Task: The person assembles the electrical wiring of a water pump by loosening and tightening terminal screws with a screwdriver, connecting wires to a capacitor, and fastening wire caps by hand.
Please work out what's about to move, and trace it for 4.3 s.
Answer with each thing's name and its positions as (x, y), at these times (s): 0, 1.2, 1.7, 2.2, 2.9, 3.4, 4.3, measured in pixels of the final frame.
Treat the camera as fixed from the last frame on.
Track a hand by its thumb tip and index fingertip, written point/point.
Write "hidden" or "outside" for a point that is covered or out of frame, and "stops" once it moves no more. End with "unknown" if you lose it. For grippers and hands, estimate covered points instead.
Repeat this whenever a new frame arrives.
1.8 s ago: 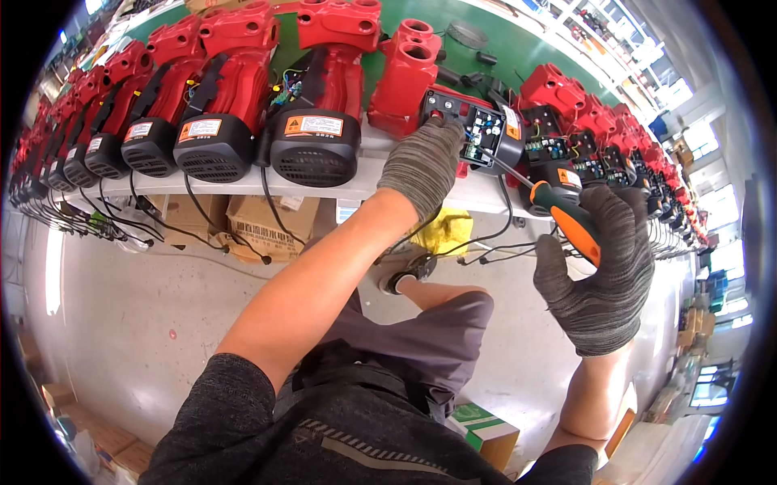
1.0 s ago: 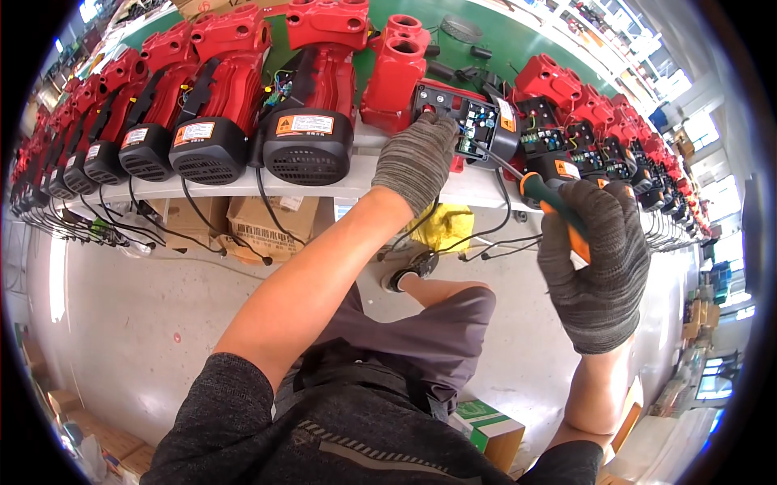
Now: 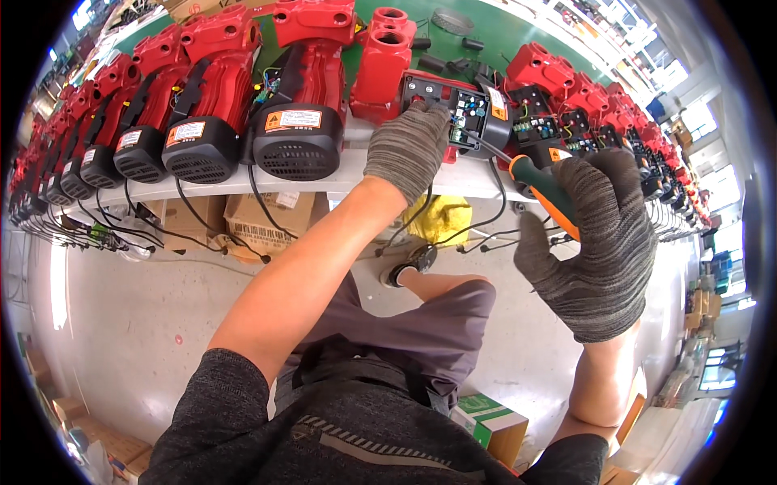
left hand: (441, 129)/(437, 122) (447, 131)/(443, 122) (447, 132)/(442, 123) (447, 132)/(441, 123) (450, 132)/(443, 124) (451, 134)/(445, 127) (455, 136)/(453, 129)
right hand: (554, 212)/(560, 172) (554, 218)/(558, 175) (533, 239)/(544, 181) (551, 215)/(550, 164) (559, 201)/(554, 148) (550, 194)/(543, 152) (543, 216)/(531, 170)

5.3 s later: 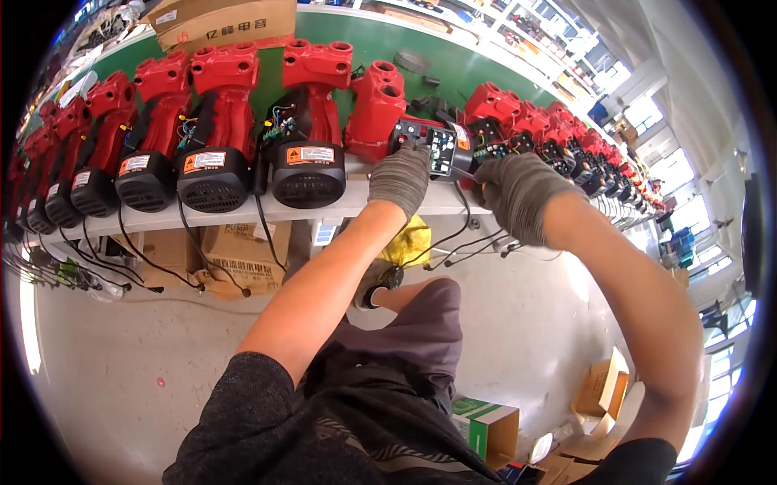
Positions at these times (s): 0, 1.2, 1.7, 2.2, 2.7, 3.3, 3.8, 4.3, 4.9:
green and orange screwdriver: (484, 183) (498, 185) (460, 253) (418, 198) (432, 205) (433, 209) (432, 210) (454, 208) (438, 196)
bunch of thin colored pump wires: hidden hidden (416, 152) (416, 152) (400, 155) (387, 157) (410, 155) stops
left hand: (425, 165)/(419, 159) (424, 160)/(421, 153) (367, 170)/(373, 158) (376, 197)/(373, 167) (378, 175)/(380, 174) (360, 179)/(366, 168) (416, 209)/(425, 192) (414, 187)/(418, 180) (411, 188)/(416, 179)
right hand: (496, 190)/(489, 196) (516, 217)/(508, 195) (441, 247)/(448, 245) (400, 191)/(404, 184) (416, 191)/(409, 198) (417, 199)/(413, 203) (416, 200)/(413, 201) (443, 190)/(440, 192) (423, 189)/(421, 196)

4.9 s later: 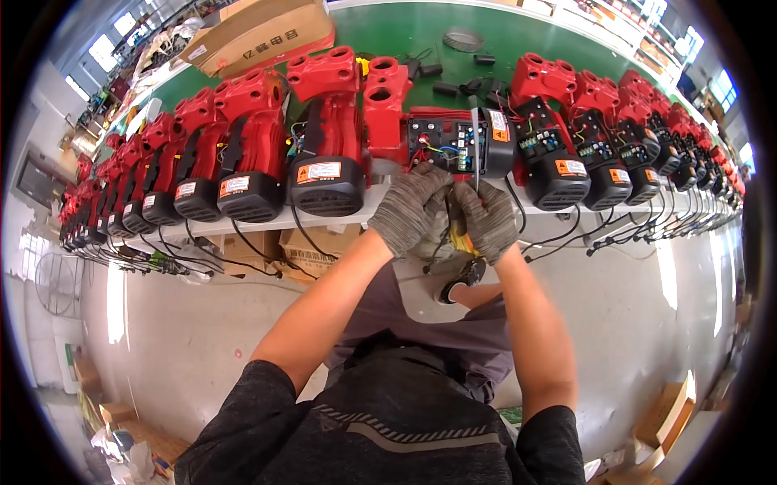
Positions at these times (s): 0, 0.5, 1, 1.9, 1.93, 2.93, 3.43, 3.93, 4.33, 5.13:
green and orange screwdriver: (477, 196) (460, 200) (489, 206) (472, 196) (469, 197) (474, 198) (464, 195) (479, 190) (516, 247) (518, 309)
left hand: (445, 188)/(450, 178) (435, 192)/(447, 177) (442, 192)/(449, 180) (437, 193)/(444, 182) (436, 193)/(443, 182) (440, 189)/(445, 179) (436, 188)/(441, 178) (439, 182)/(439, 171) (442, 175)/(443, 167) (443, 171)/(443, 160)
right hand: (457, 189)/(459, 196) (463, 201)/(463, 184) (465, 196)/(466, 200) (461, 197)/(466, 186) (459, 197)/(462, 185) (455, 191)/(453, 201) (460, 195)/(458, 180) (460, 174)/(456, 190) (503, 225)/(496, 231) (519, 327)/(534, 288)

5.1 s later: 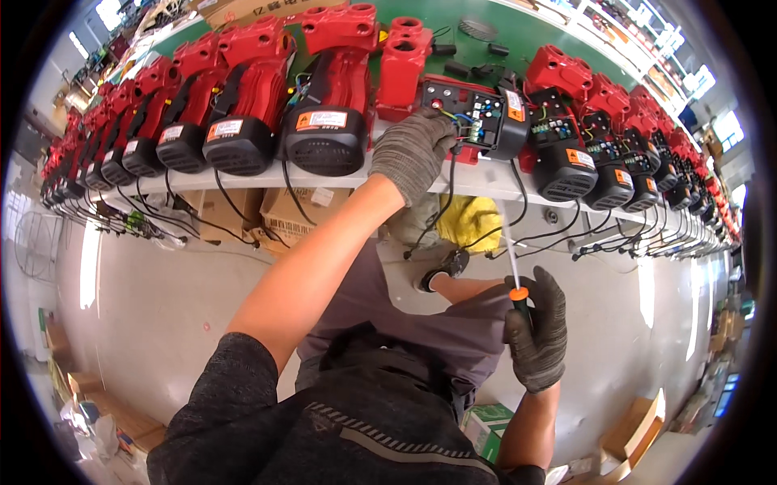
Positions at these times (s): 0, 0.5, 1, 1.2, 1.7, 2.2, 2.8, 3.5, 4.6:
green and orange screwdriver: (518, 295) (621, 240) (546, 197) (546, 194) (547, 187) (555, 184) (549, 187) (529, 181) (510, 171)
bunch of thin colored pump wires: (450, 116) (464, 116) (460, 117) (460, 115) (462, 117) (460, 117) (461, 117) (464, 119) (471, 121)
right hand: (519, 314)/(536, 274) (635, 294)/(669, 279) (576, 220)/(619, 223) (573, 217)/(617, 219) (573, 203)/(621, 209) (586, 210)/(622, 206) (577, 208)/(608, 208) (554, 201)/(593, 189) (547, 206)/(547, 166)

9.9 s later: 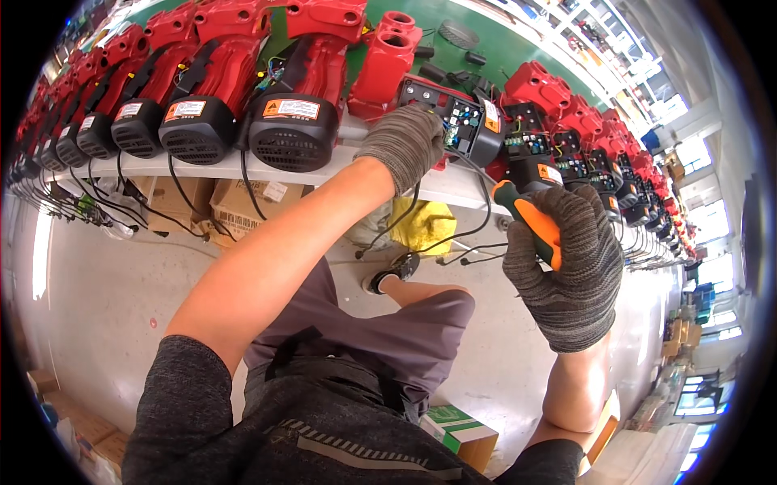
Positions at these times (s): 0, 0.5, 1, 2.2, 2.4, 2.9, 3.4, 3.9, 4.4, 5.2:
green and orange screwdriver: (504, 192) (503, 195) (502, 194) (508, 195) (510, 195) (508, 203) stops
right hand: (522, 227)/(541, 192) (514, 233)/(536, 198) (523, 243)/(534, 205) (527, 240)/(533, 195) (528, 242)/(534, 197) (518, 256)/(523, 230) (509, 254)/(540, 225) (508, 255)/(539, 226) (510, 254)/(538, 223) (502, 256)/(534, 218)

